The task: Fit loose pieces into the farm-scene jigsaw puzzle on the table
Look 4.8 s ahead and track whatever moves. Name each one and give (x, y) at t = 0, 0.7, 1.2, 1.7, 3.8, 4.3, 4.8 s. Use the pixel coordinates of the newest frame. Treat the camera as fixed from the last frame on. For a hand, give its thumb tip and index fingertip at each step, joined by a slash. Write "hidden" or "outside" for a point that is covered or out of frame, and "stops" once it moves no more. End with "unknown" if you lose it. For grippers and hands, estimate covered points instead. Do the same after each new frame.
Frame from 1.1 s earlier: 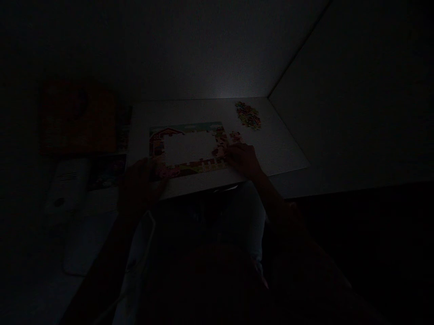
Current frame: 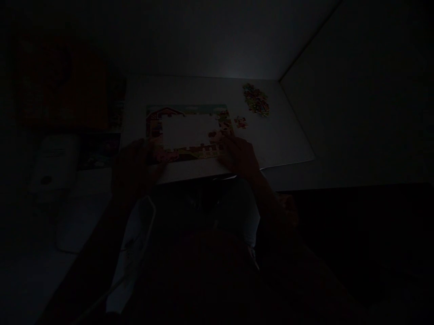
pink and red puzzle piece: (241, 123) (241, 123) (241, 123) (241, 123) (243, 122) (205, 138) (203, 139)
right hand: (218, 157)/(218, 138) (213, 162)/(214, 145) (212, 163)/(213, 141) (212, 163)/(214, 142) (239, 123)/(245, 120) (205, 143)/(208, 131) (207, 161)/(203, 142)

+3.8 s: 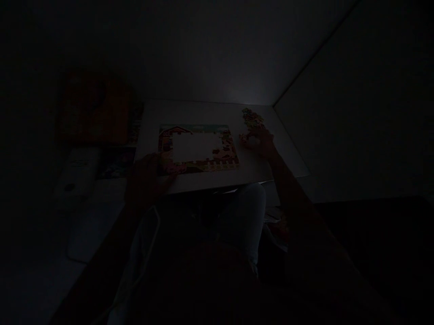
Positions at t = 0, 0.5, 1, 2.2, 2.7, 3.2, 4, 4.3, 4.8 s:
pink and red puzzle piece: (244, 140) (210, 154) (209, 154) (219, 148) (248, 148) (253, 149) stops
dark red striped puzzle piece: hidden hidden hidden hidden hidden (256, 135) (244, 135) (209, 157) (207, 159)
right hand: (240, 140)/(245, 138) (210, 157)/(213, 147) (211, 174)/(208, 157) (213, 168)/(217, 150) (242, 162)/(245, 150) (253, 137)/(262, 131) (242, 139)/(247, 134) (202, 166)/(206, 155) (202, 169)/(203, 157)

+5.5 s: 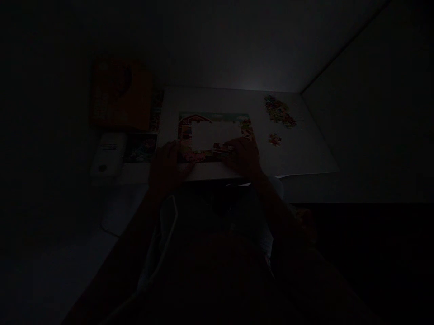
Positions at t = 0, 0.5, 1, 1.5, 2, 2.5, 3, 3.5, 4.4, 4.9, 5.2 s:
dark red striped puzzle piece: (224, 148) (224, 152) (215, 150) (206, 146) (200, 131) (195, 130) (194, 131) (193, 130) (194, 126) stops
red and green barn puzzle piece: hidden hidden hidden hidden hidden hidden hidden hidden (283, 121) (282, 122) (272, 125)
right hand: (219, 156)/(223, 145) (222, 158)/(220, 153) (212, 164)/(208, 154) (207, 151)/(204, 144) (198, 136)/(201, 127) (193, 135)/(189, 125) (189, 143)/(188, 129) (189, 140)/(188, 128) (280, 125)/(289, 123) (280, 124)/(287, 121) (268, 127)/(275, 117)

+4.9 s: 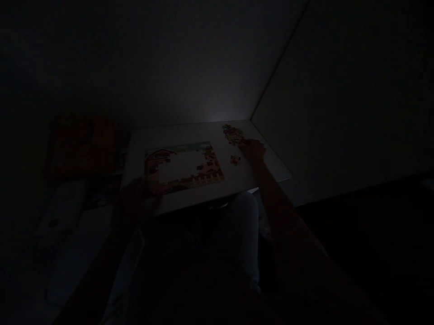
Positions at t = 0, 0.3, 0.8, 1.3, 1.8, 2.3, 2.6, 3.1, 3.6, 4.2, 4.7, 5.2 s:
red and green barn puzzle piece: (242, 144) (233, 148) (180, 158) (177, 158) (173, 160) (172, 160) (172, 160) (175, 158) stops
pink and brown puzzle piece: hidden hidden hidden hidden hidden hidden hidden hidden hidden (243, 140) (229, 143) (213, 164)
right hand: (240, 146)/(246, 142) (229, 150)/(234, 142) (182, 165)/(171, 153) (175, 158)/(174, 156) (172, 171)/(166, 157) (170, 172)/(167, 162) (169, 175)/(166, 161) (176, 160)/(176, 151) (244, 133)/(247, 135) (236, 140)/(242, 140) (226, 147)/(229, 137) (209, 174)/(206, 160)

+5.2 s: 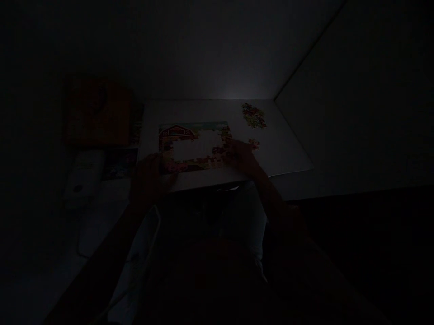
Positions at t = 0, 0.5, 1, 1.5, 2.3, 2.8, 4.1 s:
pink and red puzzle piece: (254, 144) (254, 144) (254, 144) (254, 144) (254, 144) (253, 143) (208, 145)
pink and brown puzzle piece: (227, 146) (219, 151) (219, 150) (216, 144) (217, 142) stops
right hand: (224, 156)/(222, 141) (217, 157)/(221, 149) (217, 166)/(214, 154) (207, 158)/(211, 144) (219, 153)/(222, 139) (251, 146)/(255, 142) (203, 162)/(205, 147)

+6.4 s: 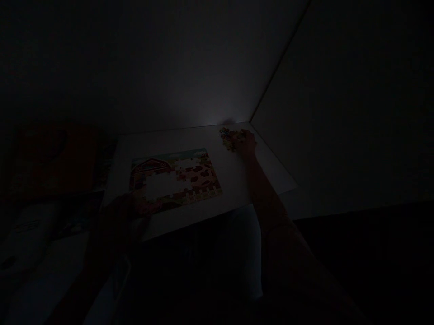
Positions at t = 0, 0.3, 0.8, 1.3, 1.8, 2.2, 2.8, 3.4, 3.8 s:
yellow-green puzzle piece: (231, 139) (208, 133) (186, 172) (183, 180) stops
right hand: (232, 138)/(241, 130) (205, 143)/(208, 126) (193, 180)/(183, 164) (190, 180)/(184, 176) (190, 186)/(183, 181) (190, 176)/(185, 170) (230, 135)/(235, 136) (222, 146)/(226, 138) unknown

